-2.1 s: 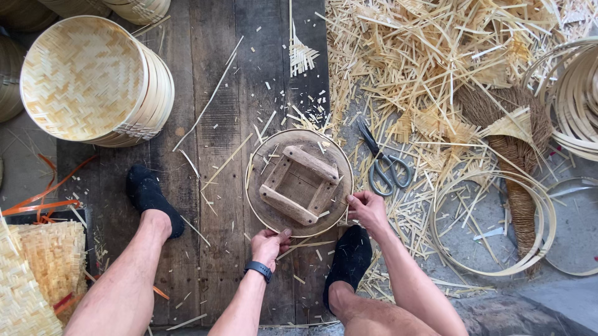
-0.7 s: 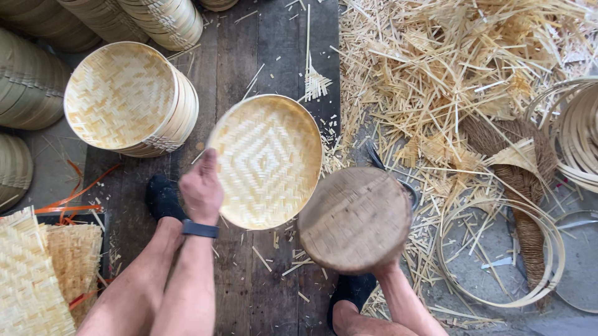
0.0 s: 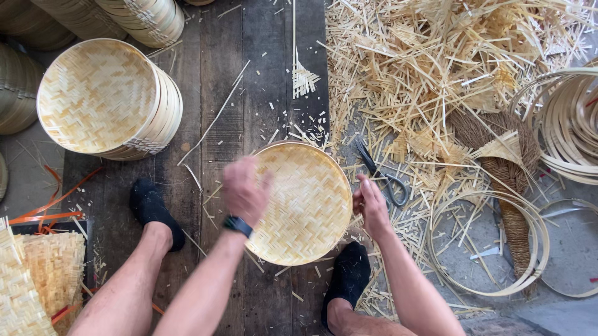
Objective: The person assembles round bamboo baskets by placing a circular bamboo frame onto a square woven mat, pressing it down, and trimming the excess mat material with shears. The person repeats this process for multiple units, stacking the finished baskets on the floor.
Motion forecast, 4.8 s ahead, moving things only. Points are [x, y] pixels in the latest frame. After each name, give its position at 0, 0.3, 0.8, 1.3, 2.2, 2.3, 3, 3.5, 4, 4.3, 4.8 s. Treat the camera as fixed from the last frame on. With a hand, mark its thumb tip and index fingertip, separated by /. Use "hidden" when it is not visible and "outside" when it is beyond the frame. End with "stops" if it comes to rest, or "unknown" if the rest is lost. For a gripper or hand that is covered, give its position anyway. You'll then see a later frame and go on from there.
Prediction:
round wooden mold: [306, 207] [289, 203] [264, 196] [257, 192] [251, 199] [253, 198] [253, 198] [253, 198] hidden hidden hidden
round woven bamboo basket: [295, 203] [289, 197] [182, 105] [89, 93] [97, 93] stops
square woven bamboo mat: [17, 289] [17, 289] [17, 289] [17, 289] outside outside outside [88, 134] [284, 192] [283, 191] [289, 185]
left hand: [273, 173]/[256, 161] [324, 254]/[327, 233] [184, 171]/[191, 164] [123, 144]/[130, 131] [37, 286]/outside [20, 289]/outside outside [133, 219]/[140, 196] [238, 209]/[223, 203] [232, 201]/[226, 199] [241, 207]/[235, 215]
right hand: [366, 183]/[356, 177] [393, 167]/[389, 163] [335, 206]/[333, 203] [333, 210]/[332, 212] [313, 217]/[307, 228] [313, 220]/[309, 230] [324, 225]/[314, 232] [337, 208]/[320, 211] [326, 199]/[330, 195] [328, 196]/[345, 189] [277, 221]/[278, 190]

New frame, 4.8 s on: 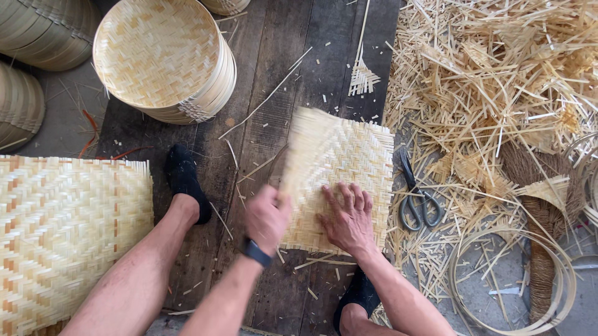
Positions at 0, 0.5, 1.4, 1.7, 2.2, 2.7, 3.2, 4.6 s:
square woven bamboo mat: [335, 182] [325, 180] [306, 179] [307, 175] [321, 181] stops
thin bamboo hoop: hidden hidden [518, 287] [538, 290] [423, 190] [351, 181] [323, 179] [318, 182]
left hand: [288, 195]/[280, 202] [273, 186]/[264, 191] [260, 184]/[250, 174] [263, 181]/[239, 165] [320, 147]/[335, 134] [264, 153]/[280, 160] [262, 162]/[263, 162] [267, 179]/[262, 173]
right hand: [319, 216]/[326, 186] [319, 215]/[326, 186] [459, 282]/[460, 278] [500, 291]/[500, 288] [554, 190]/[519, 175] [449, 158]/[419, 165] [382, 183]/[385, 173] [372, 186]/[379, 181]

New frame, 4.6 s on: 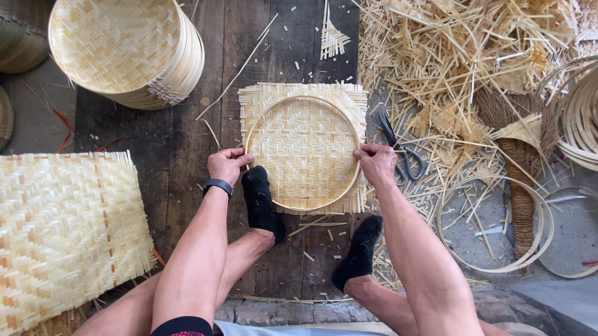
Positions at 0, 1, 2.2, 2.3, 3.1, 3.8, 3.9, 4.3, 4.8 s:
square woven bamboo mat: [303, 149] [311, 145] [309, 159] [308, 159] [308, 165] [304, 168] [302, 162] [299, 166] [288, 146]
thin bamboo hoop: [303, 153] [312, 153] [308, 162] [307, 162] [308, 167] [306, 167] [307, 162] [305, 165] [288, 149]
left hand: [251, 156]/[245, 151] [306, 100]/[302, 99] [307, 102]/[293, 116] [306, 103]/[294, 115] [306, 104]/[293, 114] [294, 101]/[279, 85] [260, 97]/[251, 89] [250, 137]/[250, 149] [231, 128]/[231, 134]
right hand: [355, 151]/[362, 145] [284, 210]/[286, 177] [350, 110]/[349, 129] [348, 107]/[349, 128] [353, 123]/[355, 139] [293, 83]/[286, 96] [276, 90]/[286, 101] [255, 114]/[289, 123] [318, 100]/[329, 97]

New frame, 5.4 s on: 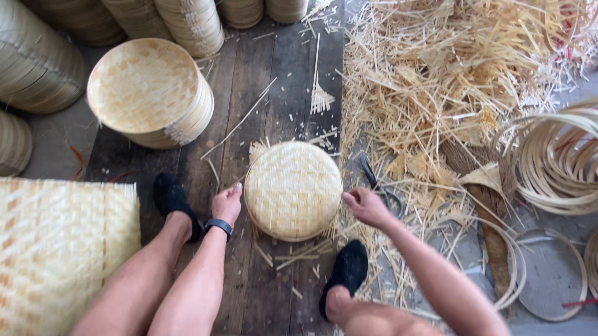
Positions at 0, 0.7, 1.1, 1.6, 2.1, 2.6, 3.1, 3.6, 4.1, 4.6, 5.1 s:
round wooden mold: hidden [308, 198] [302, 204] [304, 214] [306, 214] [309, 211] [305, 210] [305, 209] [304, 211] stops
square woven bamboo mat: [292, 189] [306, 199] [302, 207] [303, 214] [305, 214] [309, 211] [305, 210] [305, 209] [304, 211] stops
thin bamboo hoop: [292, 191] [308, 198] [304, 207] [304, 214] [306, 216] [310, 212] [305, 211] [305, 209] [304, 212] stops
dark metal shears: [376, 187] [376, 187] [376, 187] [376, 187] [376, 187] [380, 196] [365, 212] [355, 196] [353, 193] [350, 193] [348, 190]
left hand: [240, 185]/[239, 189] [247, 174]/[255, 181] [288, 204]/[263, 195] [292, 214]/[267, 192] [294, 218]/[271, 193] [343, 209]/[315, 179] [340, 213]/[313, 180] [336, 214]/[314, 180] [332, 226]/[321, 186] [322, 236]/[328, 196] [312, 236]/[332, 208]
right hand: [344, 195]/[351, 198] [371, 182]/[360, 190] [323, 198]/[336, 177] [317, 209]/[328, 181] [318, 209]/[331, 183] [380, 223]/[390, 214] [365, 229]/[379, 219] [358, 207]/[372, 200] [355, 203]/[366, 192] [352, 204]/[363, 192] [353, 199]/[364, 191]

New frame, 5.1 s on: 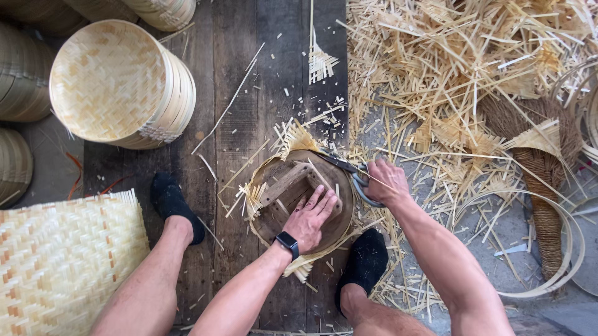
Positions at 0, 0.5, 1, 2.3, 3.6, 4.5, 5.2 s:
dark metal shears: [355, 172] [353, 171] [354, 174] [358, 174] [362, 186] [351, 177] [364, 182]
left hand: [314, 228]/[335, 197] [339, 217]/[310, 187] [328, 233]/[313, 193] [337, 207]/[297, 184] [319, 238]/[310, 197] [338, 208]/[297, 191] [338, 213]/[300, 190]
right hand: [362, 180]/[375, 169] [360, 180]/[374, 169] [368, 183]/[376, 174] [359, 186]/[376, 168] [361, 193]/[379, 178] [367, 183]/[372, 172] [366, 192]/[385, 184]

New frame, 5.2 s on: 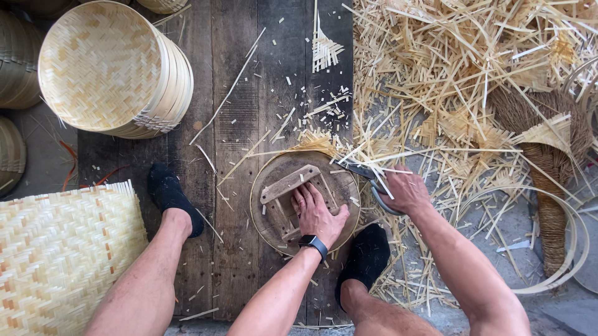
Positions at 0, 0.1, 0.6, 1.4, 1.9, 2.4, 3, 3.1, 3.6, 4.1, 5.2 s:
round wooden mold: [305, 203] [305, 203] [305, 203] [306, 204] [303, 206] [308, 208] [309, 211] [310, 208] [304, 207] [306, 201] [302, 172]
thin bamboo hoop: [305, 203] [305, 204] [305, 203] [306, 205] [303, 206] [307, 208] [309, 211] [309, 208] [304, 207] [306, 202] [302, 173]
dark metal shears: [372, 175] [364, 170] [360, 170] [375, 178] [380, 165] [424, 169] stops
left hand: [345, 207]/[306, 182] [344, 207]/[307, 182] [341, 222]/[313, 184] [324, 245]/[322, 198] [308, 250]/[320, 203] [322, 155]/[321, 147] [329, 161]/[321, 157] [316, 160]/[307, 150] [273, 168]/[265, 164] [256, 204]/[256, 211] [278, 207]/[265, 207]
right hand: [373, 186]/[393, 178] [366, 180]/[383, 164] [363, 178]/[380, 164] [385, 186]/[394, 170] [392, 172]/[401, 176] [373, 192]/[379, 186] [354, 193]/[359, 194] [355, 196]/[361, 197] [354, 207]/[361, 205] [355, 199]/[359, 199] [311, 192]/[323, 169]

